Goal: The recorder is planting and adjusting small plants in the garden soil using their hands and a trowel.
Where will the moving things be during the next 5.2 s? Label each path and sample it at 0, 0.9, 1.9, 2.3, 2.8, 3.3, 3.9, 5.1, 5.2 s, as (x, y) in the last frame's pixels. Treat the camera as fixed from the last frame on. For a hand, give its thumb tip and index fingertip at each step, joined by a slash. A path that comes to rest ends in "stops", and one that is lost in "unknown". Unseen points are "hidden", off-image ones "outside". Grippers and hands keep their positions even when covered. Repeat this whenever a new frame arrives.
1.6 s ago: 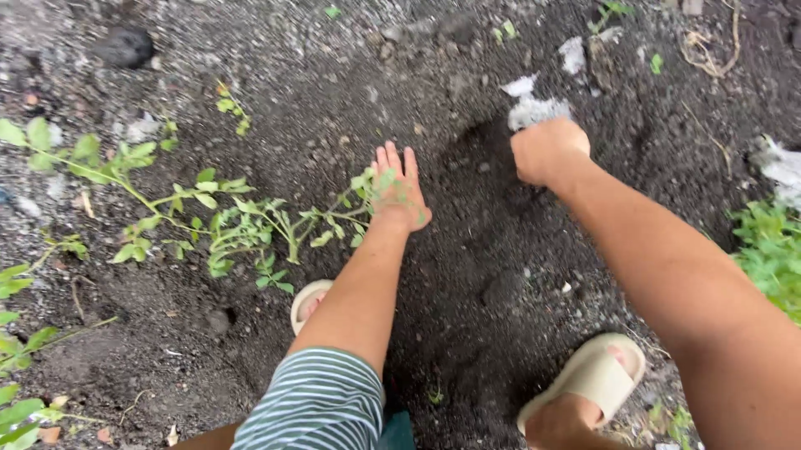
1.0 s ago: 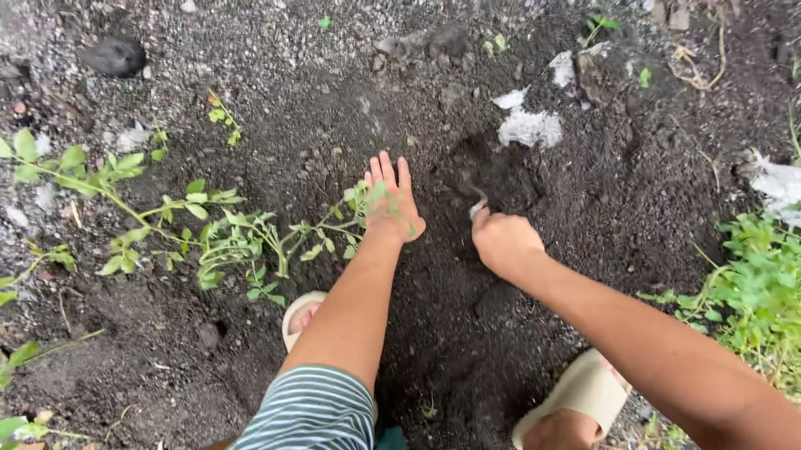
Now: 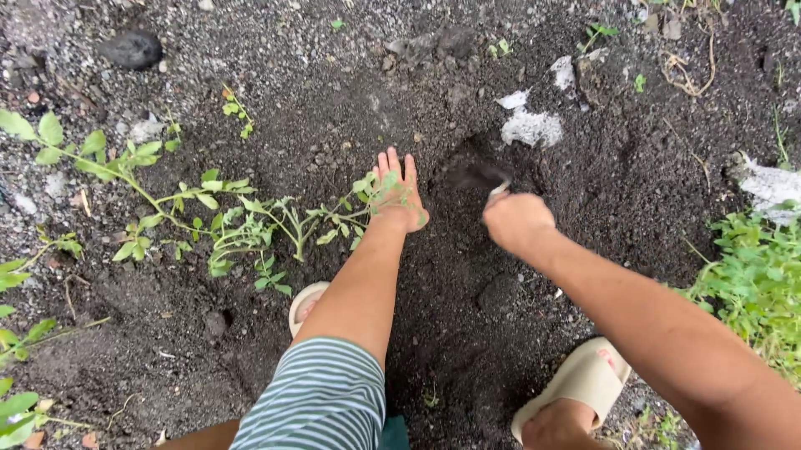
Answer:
small trowel with wooden handle: (498, 191) (475, 182) (477, 202) (471, 192) (481, 165) (497, 230) (474, 189) (475, 217) (479, 224)
right hand: (501, 218)/(505, 208) (465, 198)/(466, 204) (478, 209)/(494, 230) (468, 202)/(481, 226) (476, 176)/(487, 199) (505, 235)/(545, 256) (476, 213)/(485, 211) (486, 232)/(497, 240) (492, 252)/(498, 250)

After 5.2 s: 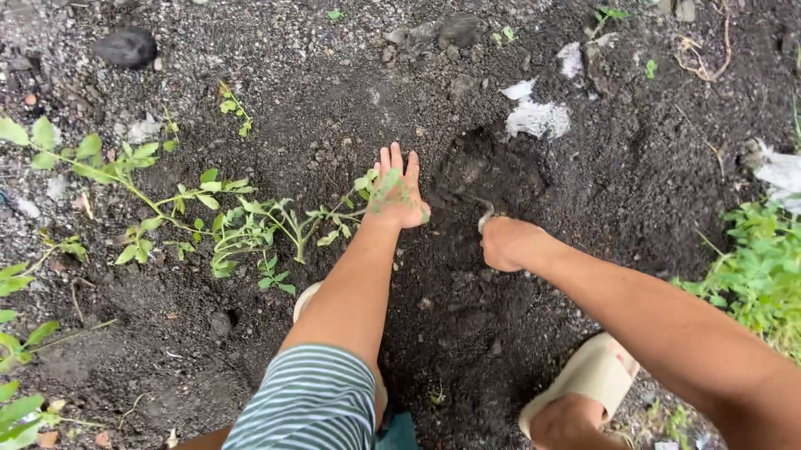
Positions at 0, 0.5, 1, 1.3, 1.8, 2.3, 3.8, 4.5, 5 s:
small trowel with wooden handle: (484, 219) (527, 197) (474, 205) (501, 157) (487, 206) (479, 165) (521, 330) (598, 307) (567, 328)
left hand: (420, 205)/(408, 150) (419, 202)/(408, 147) (418, 200)/(407, 147) (411, 199)/(403, 144) (415, 199)/(409, 148) (416, 196)/(409, 143) (461, 299)/(471, 258) (547, 299)/(563, 256) (727, 244)/(696, 228)
right hand: (497, 247)/(503, 245) (529, 220)/(541, 224) (487, 238)/(487, 225) (510, 189)/(511, 187) (518, 228)/(511, 227) (477, 204)/(484, 214) (524, 351)/(520, 329) (556, 293)/(554, 294) (638, 290)/(636, 280)

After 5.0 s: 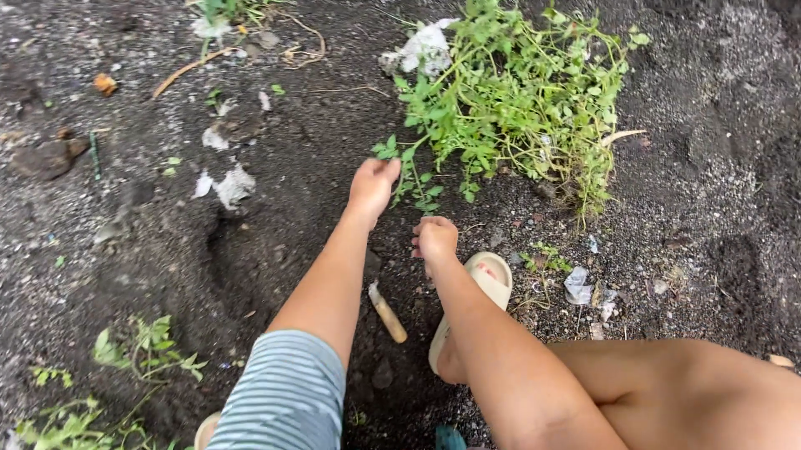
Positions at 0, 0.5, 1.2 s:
leafy tomato seedling: (428, 144) (455, 119) (423, 114)
left hand: (397, 160)/(391, 164) (421, 119)/(422, 132) outside/(402, 33)
right hand: (422, 225)/(417, 220) (425, 221)/(419, 211) (430, 89)/(422, 86)

